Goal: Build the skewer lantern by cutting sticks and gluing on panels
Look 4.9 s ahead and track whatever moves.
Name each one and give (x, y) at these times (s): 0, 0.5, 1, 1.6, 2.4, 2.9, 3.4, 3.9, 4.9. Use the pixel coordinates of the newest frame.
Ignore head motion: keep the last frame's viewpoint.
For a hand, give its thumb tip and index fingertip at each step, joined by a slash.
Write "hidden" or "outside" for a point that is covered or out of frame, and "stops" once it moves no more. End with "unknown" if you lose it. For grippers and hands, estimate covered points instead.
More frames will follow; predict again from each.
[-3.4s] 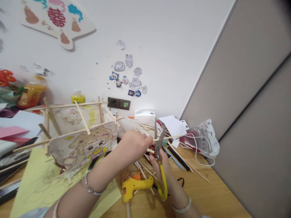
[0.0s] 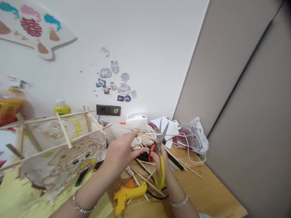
red and yellow scissors: (158, 151) (150, 158) (147, 159) (149, 159) (159, 153) (159, 155) (158, 154) (148, 157) (157, 164)
wooden skewer: (161, 134) (158, 138) (154, 141) (153, 139) (166, 136) (165, 137) (159, 139) (154, 140) (144, 140)
left hand: (145, 147)/(140, 133) (138, 145)/(140, 148) (134, 146)/(135, 150) (135, 139)/(137, 135) (160, 185)/(157, 154) (156, 181)/(151, 161) (156, 180)/(151, 158) (132, 144)/(133, 146) (128, 143)/(131, 143)
right hand: (151, 151)/(151, 139) (140, 166)/(144, 145) (141, 168)/(141, 148) (141, 161)/(141, 148) (155, 151)/(154, 142) (156, 152)/(154, 145) unknown

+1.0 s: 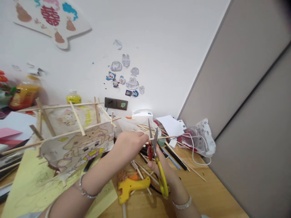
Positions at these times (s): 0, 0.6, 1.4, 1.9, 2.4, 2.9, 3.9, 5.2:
red and yellow scissors: (155, 154) (156, 154) (166, 149) (166, 151) (163, 150) (155, 153) (163, 160) (163, 160)
wooden skewer: (161, 137) (160, 136) (174, 134) (172, 135) (167, 136) (161, 137) (151, 135) (138, 137)
left hand: (141, 140)/(142, 145) (143, 133)/(144, 130) (164, 180)/(162, 151) (160, 177)/(155, 157) (160, 175)/(156, 154) (140, 138)/(140, 140) (135, 137)/(138, 137) (141, 136)/(140, 142)
right hand: (147, 162)/(147, 143) (148, 156)/(148, 143) (162, 147)/(161, 139) (162, 148)/(160, 142) unknown

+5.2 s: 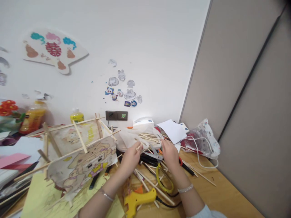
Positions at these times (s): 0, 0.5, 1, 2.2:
yellow hot glue gun: (138, 199) (138, 199) (138, 199) (132, 204)
bunch of short wooden sticks: hidden (136, 159) (128, 169) hidden
left hand: (143, 145)/(143, 151) (137, 144)/(142, 157) (139, 167)/(135, 177) (112, 177)/(116, 176)
right hand: (164, 141)/(159, 138) (146, 155)/(141, 155) (133, 168)/(130, 169) (141, 207)/(134, 194)

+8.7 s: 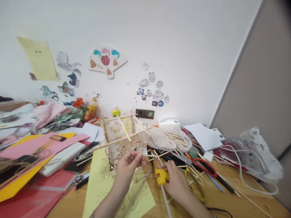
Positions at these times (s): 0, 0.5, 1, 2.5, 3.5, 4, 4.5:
yellow hot glue gun: (160, 173) (159, 176) (159, 176) (159, 178) (159, 179) (159, 178) (159, 177)
short wooden stick: (145, 156) (107, 153) (124, 128) (106, 126) (105, 127) (106, 126) (104, 130)
left hand: (144, 155)/(141, 158) (109, 159)/(107, 162) (121, 139)/(119, 143) (119, 141)/(120, 144) (114, 143)/(114, 143) (111, 143)/(113, 145) (118, 182)/(116, 186)

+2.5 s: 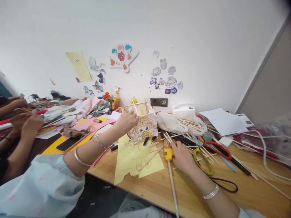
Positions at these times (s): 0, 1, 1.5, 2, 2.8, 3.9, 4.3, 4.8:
yellow hot glue gun: (168, 152) (168, 153) (169, 152) (169, 151) (179, 139) (171, 152) (171, 151) (173, 149)
left hand: (134, 119)/(135, 122) (131, 121)/(131, 122) (129, 121)/(130, 123) (133, 144)/(133, 147) (146, 150)/(147, 152) (150, 146)/(149, 148) stops
right hand: (176, 154)/(171, 147) (176, 155)/(171, 147) (176, 154)/(172, 148) (177, 154)/(174, 151) (181, 144)/(178, 140) (167, 154)/(166, 154) (166, 154)/(171, 158) unknown

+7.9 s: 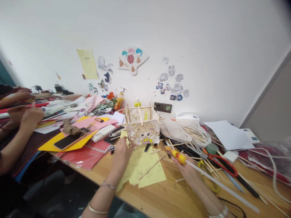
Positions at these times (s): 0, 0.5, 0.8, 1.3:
left hand: (133, 142)/(128, 138) (133, 143)/(130, 142) (134, 142)/(130, 141) (147, 156)/(149, 158)

